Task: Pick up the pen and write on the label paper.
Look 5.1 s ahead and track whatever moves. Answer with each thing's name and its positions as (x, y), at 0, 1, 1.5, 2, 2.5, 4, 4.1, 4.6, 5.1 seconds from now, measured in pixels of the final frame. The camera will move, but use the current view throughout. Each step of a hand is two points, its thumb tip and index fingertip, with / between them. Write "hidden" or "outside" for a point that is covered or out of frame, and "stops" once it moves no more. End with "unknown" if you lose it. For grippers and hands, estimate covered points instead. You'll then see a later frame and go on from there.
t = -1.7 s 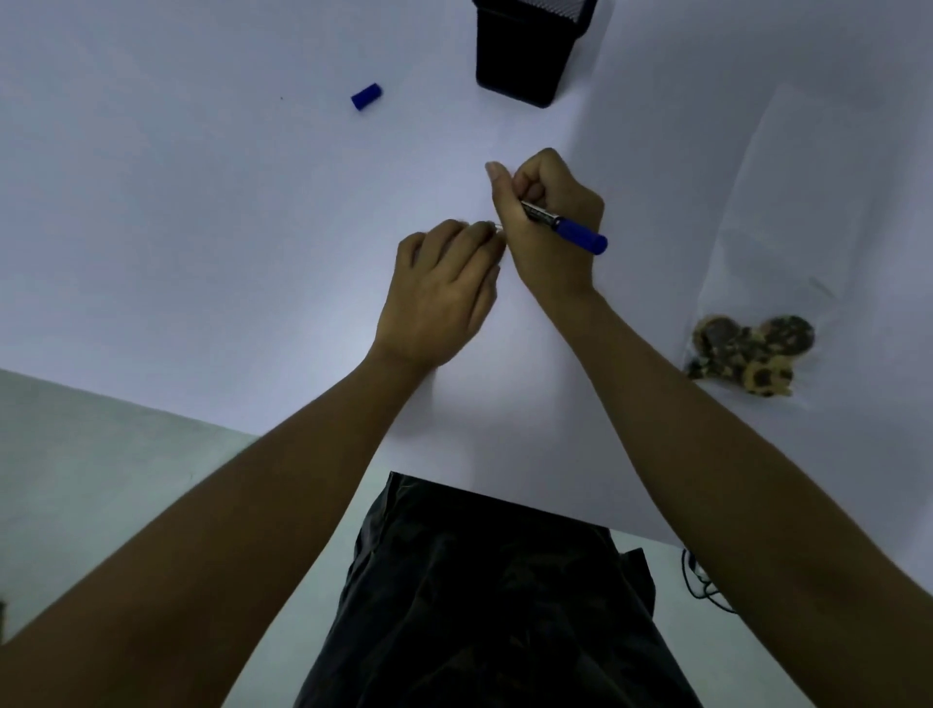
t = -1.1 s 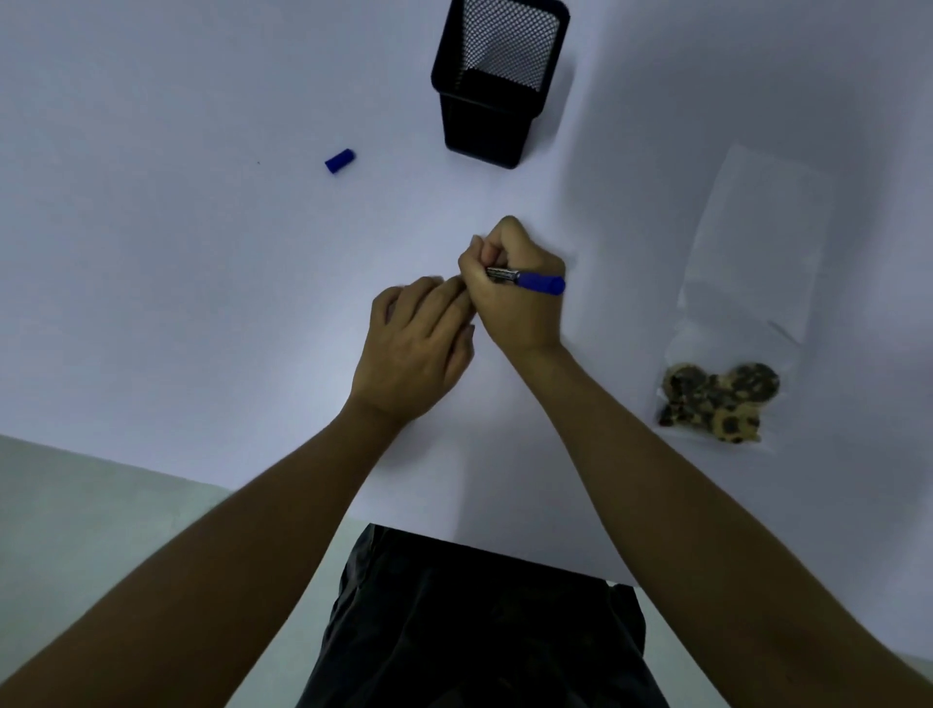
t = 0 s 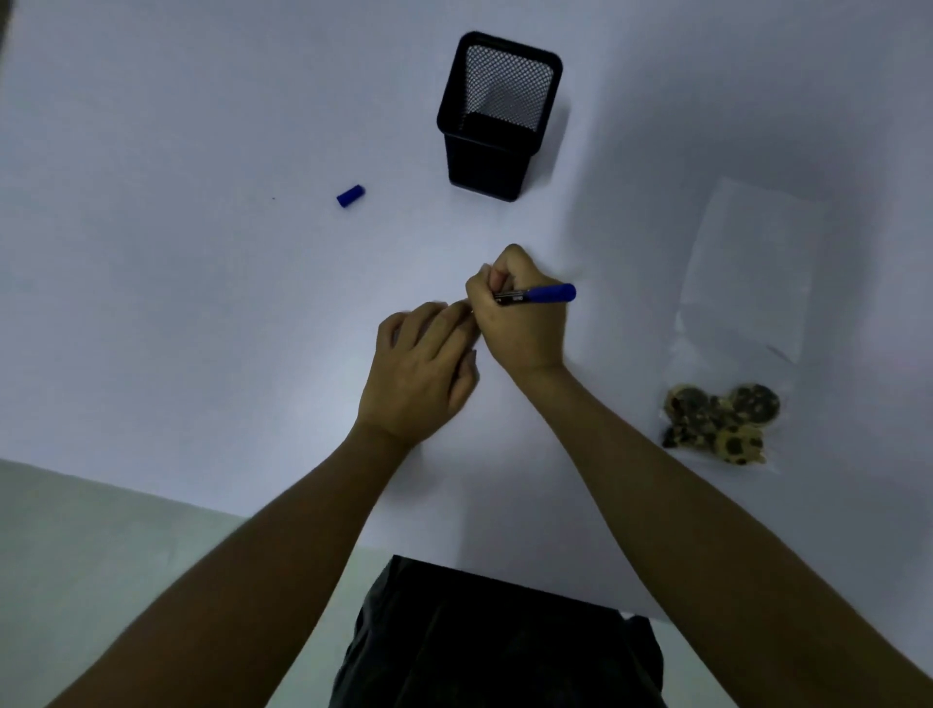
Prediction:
blue marker pen: (525, 295) (540, 280) (540, 287) (539, 286) (537, 287) (543, 282) stops
right hand: (480, 269)/(496, 290) (484, 261)/(500, 287) (484, 255)/(501, 281) (486, 255)/(503, 278) (483, 254)/(502, 276) (489, 259)/(504, 281) (489, 261)/(505, 282) (493, 260)/(509, 279) (498, 263)/(510, 280)

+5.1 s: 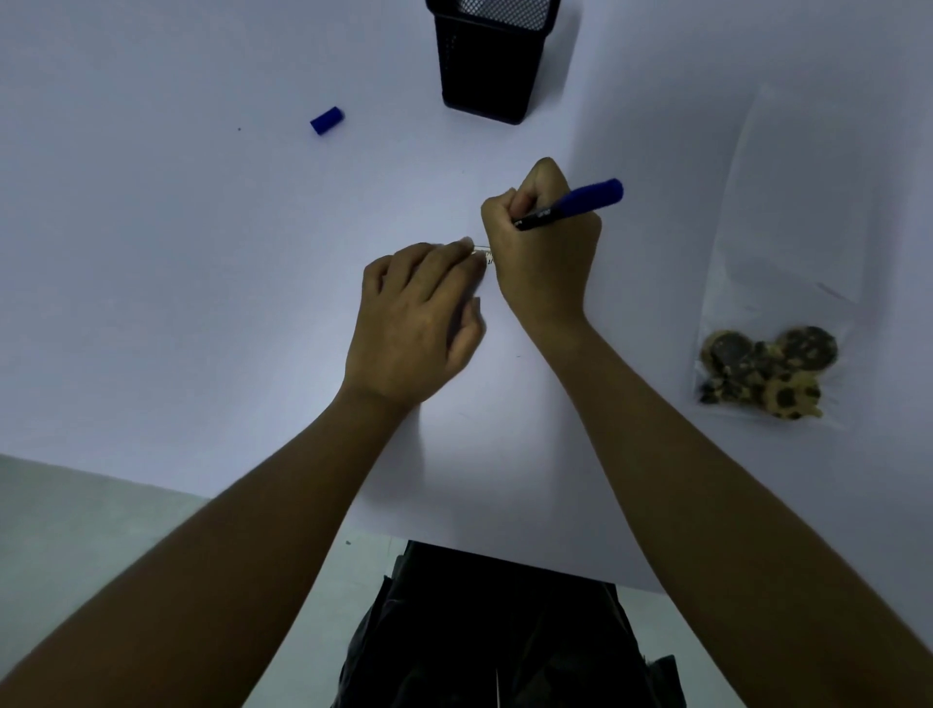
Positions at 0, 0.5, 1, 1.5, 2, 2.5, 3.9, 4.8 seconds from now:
blue marker pen: (557, 210) (562, 205) (565, 207) (631, 188) (614, 176) (617, 175) outside outside
blue pen cap: (327, 120) (327, 120) (327, 120) (327, 120) (327, 120) (327, 120) outside hidden
left hand: (474, 294)/(472, 257) (473, 293)/(471, 255) (472, 295)/(471, 257) (473, 293)/(473, 254) (472, 298)/(471, 255) (477, 302)/(471, 259) outside unknown
right hand: (503, 193)/(518, 210) (504, 191)/(520, 209) (510, 190)/(525, 206) (546, 178)/(562, 201) (542, 172)/(560, 191) (543, 171)/(555, 187) outside unknown

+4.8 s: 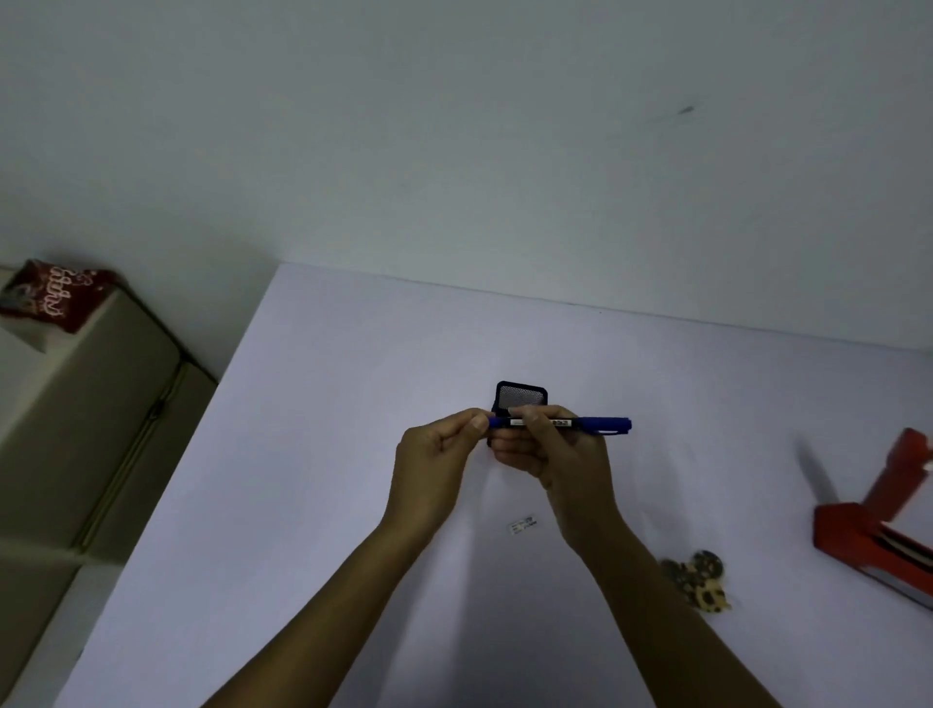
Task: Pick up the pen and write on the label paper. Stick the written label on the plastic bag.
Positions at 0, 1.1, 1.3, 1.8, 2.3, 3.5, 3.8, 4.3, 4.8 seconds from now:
blue marker pen: (561, 423) (568, 402) (542, 405) (522, 422) stops
blue pen cap: (496, 422) (536, 395) hidden hidden hidden hidden hidden hidden hidden
small printed label sticker: (522, 524) (522, 524) (522, 524) (522, 524) (519, 525) (595, 424) (601, 464) (592, 472) (612, 465)
left hand: (481, 415)/(501, 408) (488, 436)/(490, 426) (484, 458)/(488, 457) (487, 467)/(492, 468) (495, 510)/(497, 511) (583, 432)/(592, 432) (592, 472)/(595, 465) (577, 468)/(572, 473) (507, 487)/(514, 481)
right hand: (524, 413)/(511, 412) (558, 394)/(551, 393) (531, 406)/(528, 409) (562, 458)/(559, 450) (550, 548)/(528, 517) (584, 428)/(578, 423) (599, 457)/(584, 456) (584, 464)/(580, 475) (622, 466)/(614, 475)

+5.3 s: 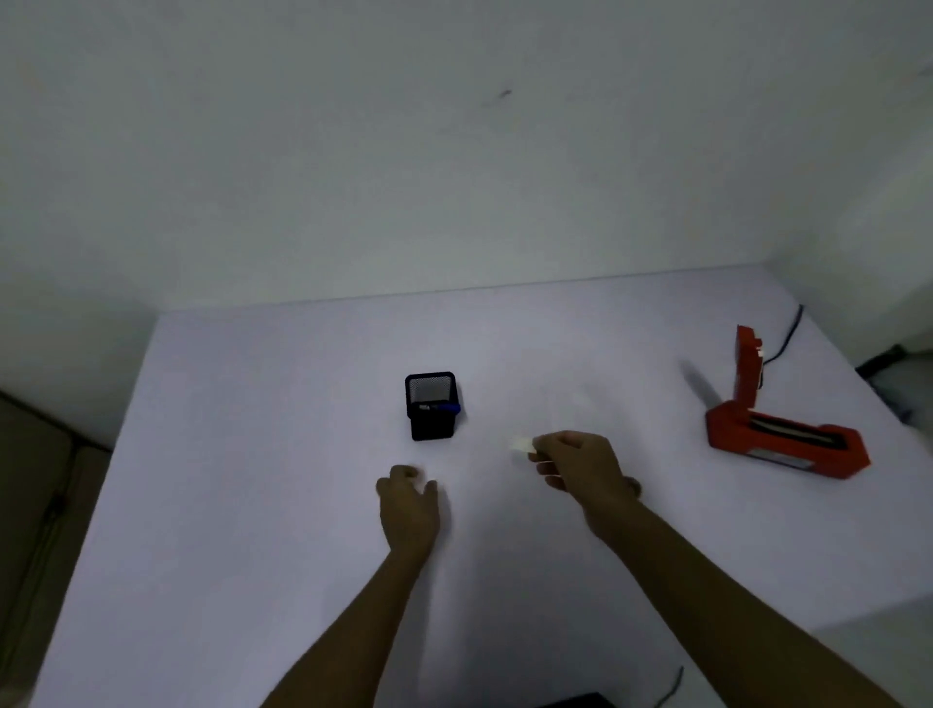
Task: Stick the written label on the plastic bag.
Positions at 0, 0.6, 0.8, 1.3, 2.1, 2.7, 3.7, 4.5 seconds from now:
small printed label sticker: (523, 445) (570, 426) (583, 421) (612, 409) (597, 432) stops
white label backing strip: (434, 468) (429, 487) stops
left hand: (434, 483)/(421, 477) (536, 418)/(537, 407) (550, 401)/(554, 398) (591, 417)/(595, 415) (580, 434)/(577, 438) (583, 435)/(582, 435) (579, 432)/(561, 431) (582, 436)/(564, 430)
right hand: (540, 443)/(533, 447) (557, 406)/(532, 409) (579, 404)/(562, 397) (617, 414)/(614, 417) (601, 433)/(605, 435) (596, 436)/(601, 439) (600, 430)/(612, 426) (599, 434)/(613, 429)

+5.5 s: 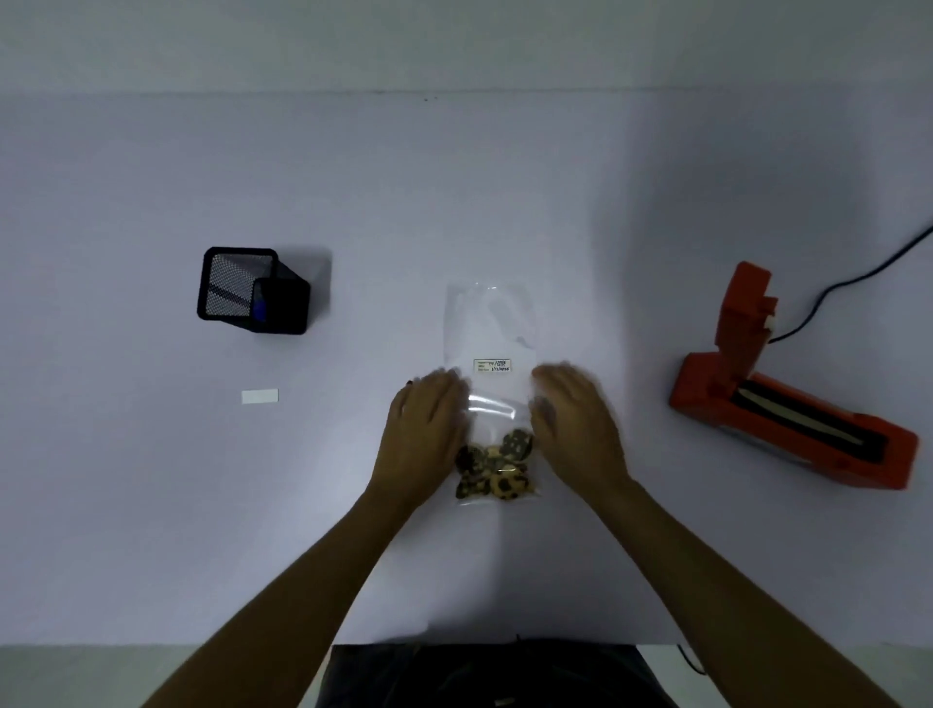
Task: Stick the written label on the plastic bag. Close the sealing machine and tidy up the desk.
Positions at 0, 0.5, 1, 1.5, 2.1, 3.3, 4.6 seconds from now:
small printed label sticker: (493, 365) (458, 275) (447, 216) stops
clear plastic bag of buttons: (493, 394) (461, 301) (449, 241) stops
red heat sealing machine: (793, 418) (793, 418) (793, 418) (793, 418) (793, 418) (804, 411) (682, 223)
left hand: (462, 414)/(457, 386) (438, 338)/(426, 306) (421, 270)/(411, 230) (424, 413)/(405, 363) (492, 480)/(486, 419) (757, 448)/(798, 368) (640, 277)/(639, 184)
right hand: (538, 400)/(536, 379) (512, 331)/(503, 285) (482, 260)/(491, 217) (492, 441)/(514, 395) (710, 590)/(727, 501) (882, 488)/(898, 430) (763, 264)/(764, 193)

